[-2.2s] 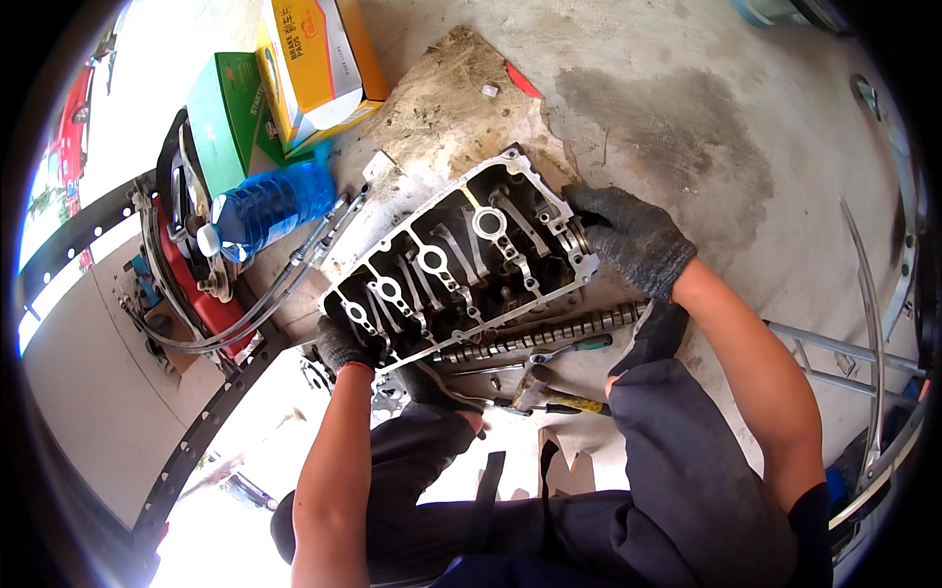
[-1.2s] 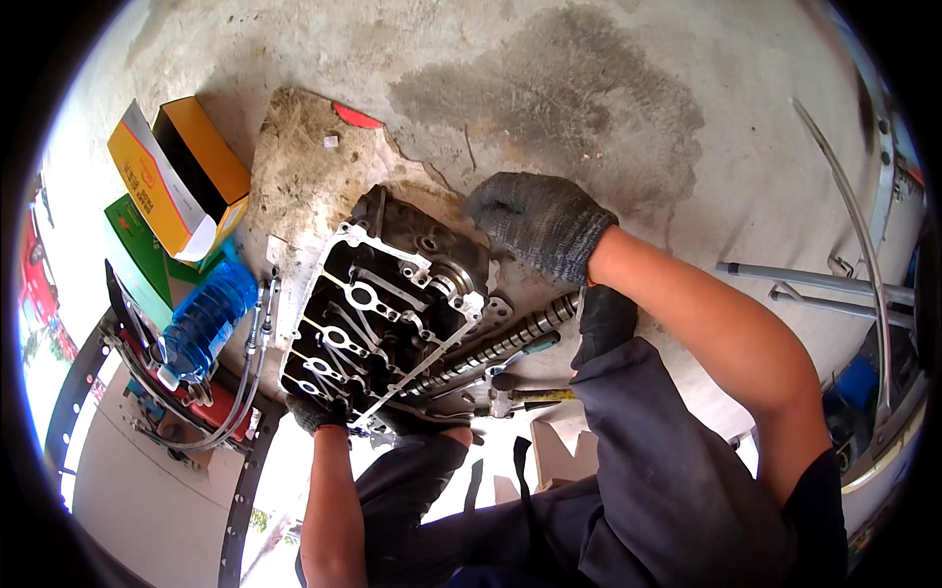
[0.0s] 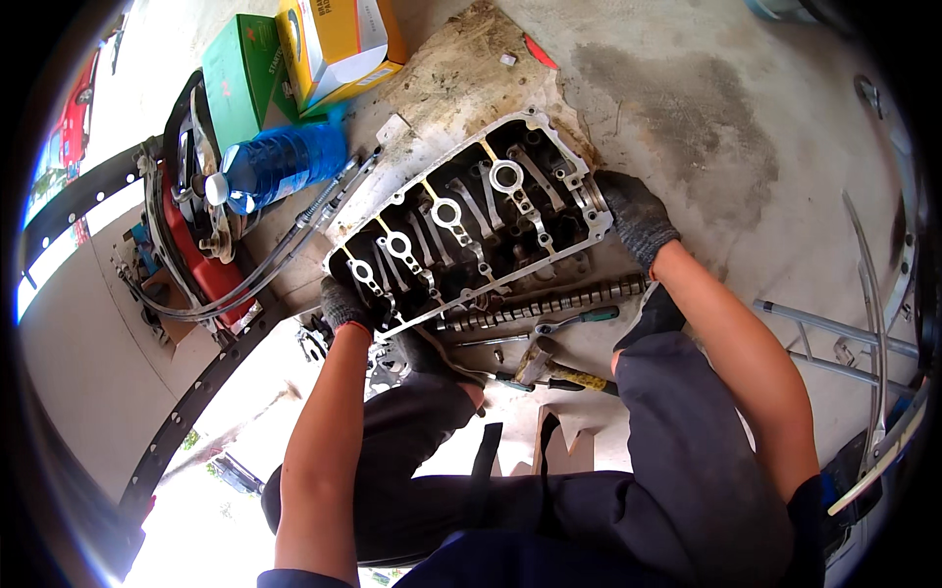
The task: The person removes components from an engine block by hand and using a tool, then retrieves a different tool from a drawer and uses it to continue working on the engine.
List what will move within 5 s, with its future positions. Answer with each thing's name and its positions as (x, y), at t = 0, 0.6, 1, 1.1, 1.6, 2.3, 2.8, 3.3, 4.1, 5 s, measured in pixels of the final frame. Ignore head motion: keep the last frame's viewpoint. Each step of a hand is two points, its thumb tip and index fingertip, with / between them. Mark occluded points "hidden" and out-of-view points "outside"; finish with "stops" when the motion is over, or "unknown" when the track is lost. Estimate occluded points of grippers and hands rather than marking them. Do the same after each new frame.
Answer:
left hand: (376, 287)/(353, 266) (380, 290)/(349, 264) (378, 298)/(344, 268) (378, 300)/(343, 273) (317, 275)/(337, 270) (322, 296)/(329, 301) outside (386, 569)/(399, 552) outside unknown
right hand: (602, 186)/(597, 178) (607, 190)/(598, 170) (606, 207)/(587, 188) (598, 205)/(583, 190) (551, 261)/(546, 247) (620, 228)/(614, 217) (742, 480)/(739, 479) (750, 569)/(749, 581) (833, 547)/(825, 545) unknown

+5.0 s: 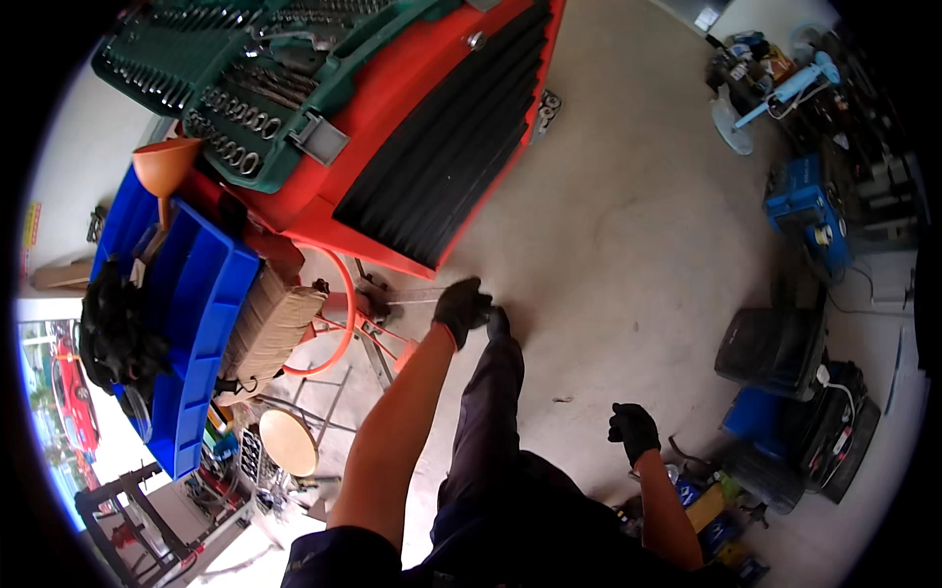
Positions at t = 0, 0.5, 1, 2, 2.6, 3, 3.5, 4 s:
black tool drawer: (459, 184) (477, 160) (561, 225) (532, 206) stops
left hand: (476, 279)/(483, 287) (474, 211)/(473, 209) (608, 295)/(604, 295) (546, 251)/(535, 252) (463, 229)/(439, 228) (455, 220)/(443, 220) (460, 221)/(448, 224) (446, 228)/(436, 234)
right hand: (618, 412)/(617, 410) (645, 297)/(641, 292) (664, 218)/(655, 219) (632, 224)/(634, 232) (637, 219)/(639, 230) (638, 207)/(642, 217) (638, 206)/(641, 219) (638, 220)/(639, 232)

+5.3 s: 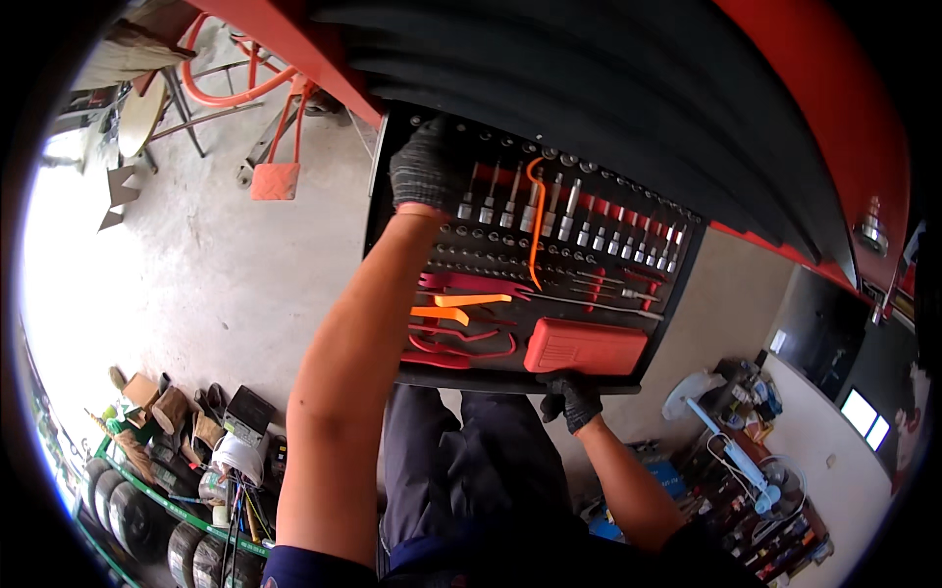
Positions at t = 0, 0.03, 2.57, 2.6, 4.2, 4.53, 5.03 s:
left hand: (466, 138)/(455, 125) (466, 137)/(457, 123) (137, 431)/(136, 396) (139, 432)/(136, 395) unknown

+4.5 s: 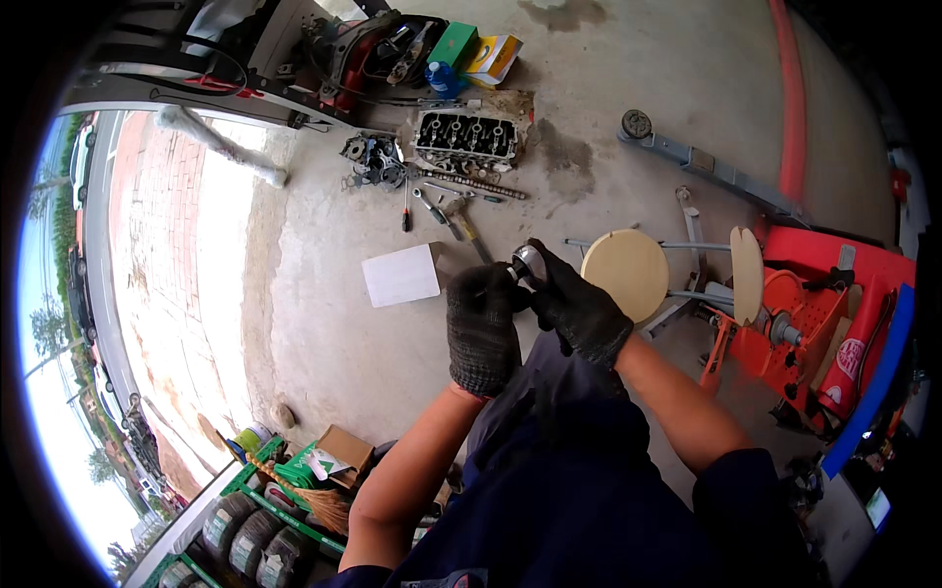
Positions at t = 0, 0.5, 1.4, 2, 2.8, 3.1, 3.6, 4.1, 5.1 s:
ratchet wrench with dark grip: (551, 298) (531, 198) (532, 176) (525, 171) (523, 171) (518, 186) (608, 171) (623, 360) (686, 559)
chrome bit socket: (514, 272) (506, 168) (527, 149) (521, 147) (518, 149) (518, 155) (602, 147) hidden hidden
left hand: (509, 281)/(500, 275) (498, 182)/(502, 151) (510, 163)/(508, 164) (496, 168)/(499, 167) (491, 182)/(488, 184) (502, 157)/(495, 162) (599, 162)/(615, 146) (637, 327)/(633, 307) (771, 453)/(765, 440)
right hand: (536, 306)/(534, 249) (530, 179)/(525, 165) (532, 154)/(541, 153) (525, 147)/(524, 152) (522, 165)/(535, 153) (516, 169)/(527, 167) (605, 158)/(595, 156) (620, 332)/(638, 316) (711, 544)/(703, 542)

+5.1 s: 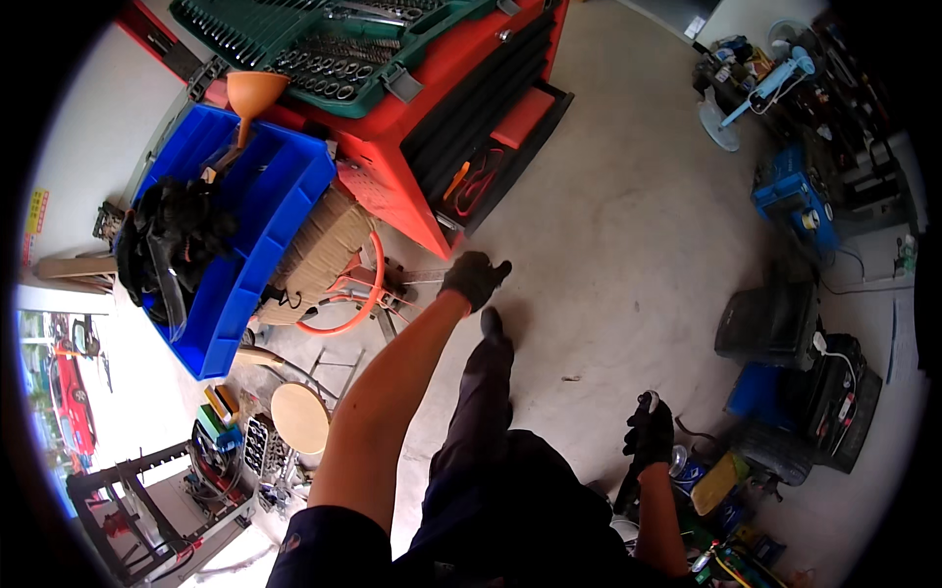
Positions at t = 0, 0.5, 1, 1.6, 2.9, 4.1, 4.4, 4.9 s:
black tool drawer: (500, 154) (528, 151) (522, 175) stops
ratchet wrench with dark grip: (637, 453) (686, 265) (598, 214) (600, 211) (603, 215) (598, 213) (504, 336) (288, 514)
chrome bit socket: hidden hidden hidden hidden hidden hidden (415, 431) (287, 523)
left hand: (506, 267)/(489, 276) (530, 244)/(517, 256) (463, 225)/(458, 224) (440, 201)/(430, 200) (442, 210)/(430, 210) (557, 318)/(552, 311) (399, 432)/(421, 426) (286, 528)/(290, 523)
right hand: (646, 394)/(640, 402) (664, 224)/(665, 236) (564, 207)/(566, 209) (566, 206)/(574, 212) (570, 211)/(575, 216) (562, 201)/(568, 202) (469, 348)/(454, 330) (295, 520)/(268, 506)

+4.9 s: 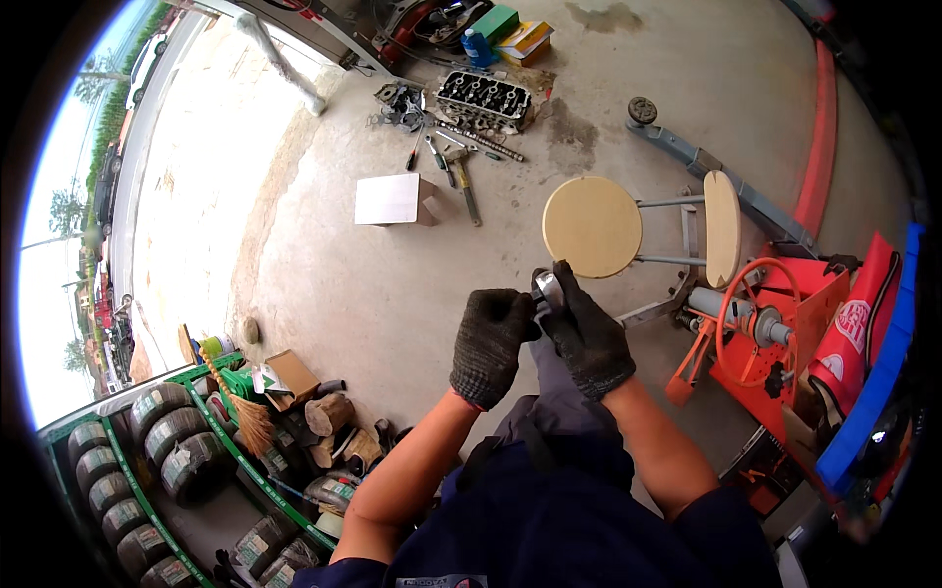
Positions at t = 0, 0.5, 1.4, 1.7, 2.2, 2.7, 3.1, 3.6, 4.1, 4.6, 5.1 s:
ratchet wrench with dark grip: (567, 323) (482, 171) (526, 136) (524, 138) (524, 149) (514, 144) (525, 134) (516, 165) (513, 158) (506, 163) (505, 173)
chrome bit socket: (536, 306) (454, 143) (532, 117) (528, 119) (525, 126) (522, 124) (527, 115) (520, 139) (517, 139) (514, 141) (513, 146)
left hand: (525, 304)/(533, 309) (461, 147)/(458, 138) (510, 152)/(519, 143) (512, 157)/(514, 155) (508, 144)/(504, 147) (516, 124)/(514, 133) (513, 145)/(508, 152) (497, 89)/(494, 91) (510, 146)/(510, 149) (489, 107)/(488, 110) (521, 110)/(522, 109)
right hand: (548, 327)/(566, 269) (464, 169)/(479, 148) (524, 126)/(521, 128) (520, 127)/(518, 131) (517, 137)/(518, 144) (511, 136)/(511, 144) (510, 126)/(522, 138) (503, 168)/(505, 174) (497, 170)/(494, 175) (498, 161)/(500, 167) (500, 172)/(502, 179)

